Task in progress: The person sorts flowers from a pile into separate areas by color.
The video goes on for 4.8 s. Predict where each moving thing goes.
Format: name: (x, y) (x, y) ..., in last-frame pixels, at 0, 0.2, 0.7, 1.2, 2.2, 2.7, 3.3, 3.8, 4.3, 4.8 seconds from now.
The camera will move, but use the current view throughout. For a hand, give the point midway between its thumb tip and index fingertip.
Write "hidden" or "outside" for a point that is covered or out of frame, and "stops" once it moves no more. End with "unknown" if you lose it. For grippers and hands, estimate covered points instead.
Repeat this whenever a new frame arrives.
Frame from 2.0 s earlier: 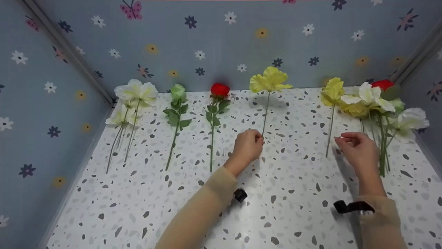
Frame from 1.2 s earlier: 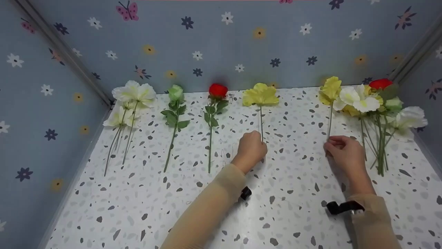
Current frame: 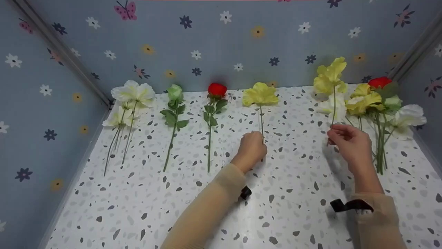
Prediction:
yellow flower: (333, 83) (337, 79) (298, 68) (242, 85) (240, 88) (244, 84) (246, 79) (261, 79) (256, 88) (254, 88)
left hand: (256, 143) (255, 140) (255, 131) (250, 134) (249, 136) (249, 136) (249, 117) (256, 112) (254, 122) (253, 124)
right hand: (323, 126) (323, 123) (290, 128) (255, 149) (246, 161) (267, 150) (349, 132) (357, 136) stops

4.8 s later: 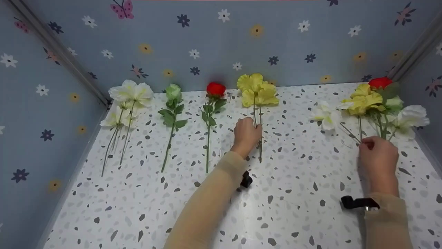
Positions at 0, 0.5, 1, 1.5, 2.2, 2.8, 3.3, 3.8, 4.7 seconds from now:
white flower: (327, 117) (347, 98) (333, 80) (278, 95) (272, 99) (263, 100) (225, 69) (142, 73) (130, 101)
left hand: (252, 124) (249, 121) (253, 139) (253, 153) (259, 165) (257, 164) (212, 132) (139, 128) (114, 151)
right hand: (356, 140) (353, 132) (312, 123) (266, 139) (260, 144) (257, 145) (308, 129) (369, 138) (353, 142)

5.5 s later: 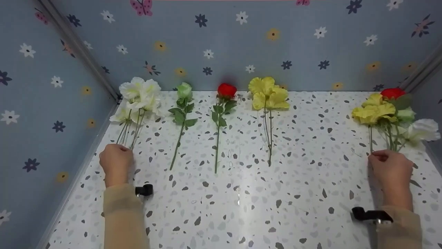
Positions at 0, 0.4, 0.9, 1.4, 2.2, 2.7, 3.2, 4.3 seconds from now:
yellow flower: (372, 116) (372, 116) (377, 109) (324, 90) (251, 114) (251, 109) (260, 111) (274, 93)
left hand: (124, 151) (122, 156) (136, 137) (202, 127) (252, 147) (251, 144) (255, 147) (264, 123)
right hand: (366, 152) (365, 152) (364, 144) (314, 134) (249, 166) (249, 169) (249, 169) (399, 149)

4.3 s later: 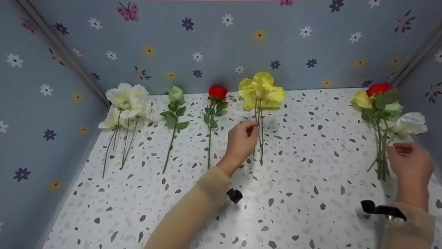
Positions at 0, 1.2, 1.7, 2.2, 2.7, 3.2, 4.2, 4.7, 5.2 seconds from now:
yellow flower: (261, 93) (260, 108) stops
white flower: (407, 126) (407, 127) (410, 127) (434, 104) (345, 92) (282, 113) (279, 110) (271, 99) (152, 73)
left hand: (253, 123) (254, 133) (254, 134) (249, 135) (256, 146) (265, 165) (266, 170) (252, 157) (153, 123)
right hand: (388, 143) (382, 148) (386, 148) (407, 135) (317, 123) (271, 143) (267, 144) (281, 137) (361, 136)

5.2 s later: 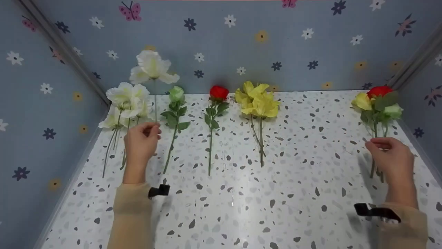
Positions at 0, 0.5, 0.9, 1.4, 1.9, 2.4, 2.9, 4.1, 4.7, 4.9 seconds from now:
white flower: (154, 73) (121, 101) (129, 103) stops
pale green rose: (392, 113) (392, 113) (392, 113) (392, 113) (392, 114) (403, 116) (407, 90) (287, 96) (294, 98) (291, 98)
left hand: (155, 123) (118, 139) (115, 149) (119, 149) (122, 150) (120, 148) (152, 126) (255, 172) (260, 175) (261, 175)
right hand: (362, 138) (376, 148) (380, 153) (377, 154) (378, 154) (388, 149) (367, 127) (261, 152) (266, 147) (265, 148)

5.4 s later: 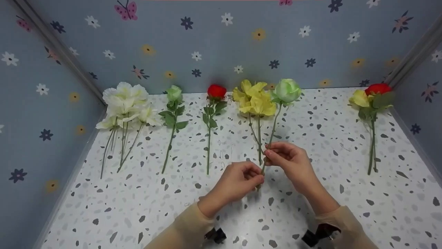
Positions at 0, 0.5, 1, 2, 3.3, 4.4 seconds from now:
pale green rose: (285, 96) (263, 74) (187, 77) (184, 102) stops
red rose with leaves: (377, 101) (377, 101) (377, 101) (378, 101) (406, 93) (304, 60)
left hand: (259, 174) (229, 151) (172, 135) (161, 149) (162, 150) (242, 151)
right hand: (262, 148) (287, 137) (353, 136) (368, 148) (383, 140) (282, 135)

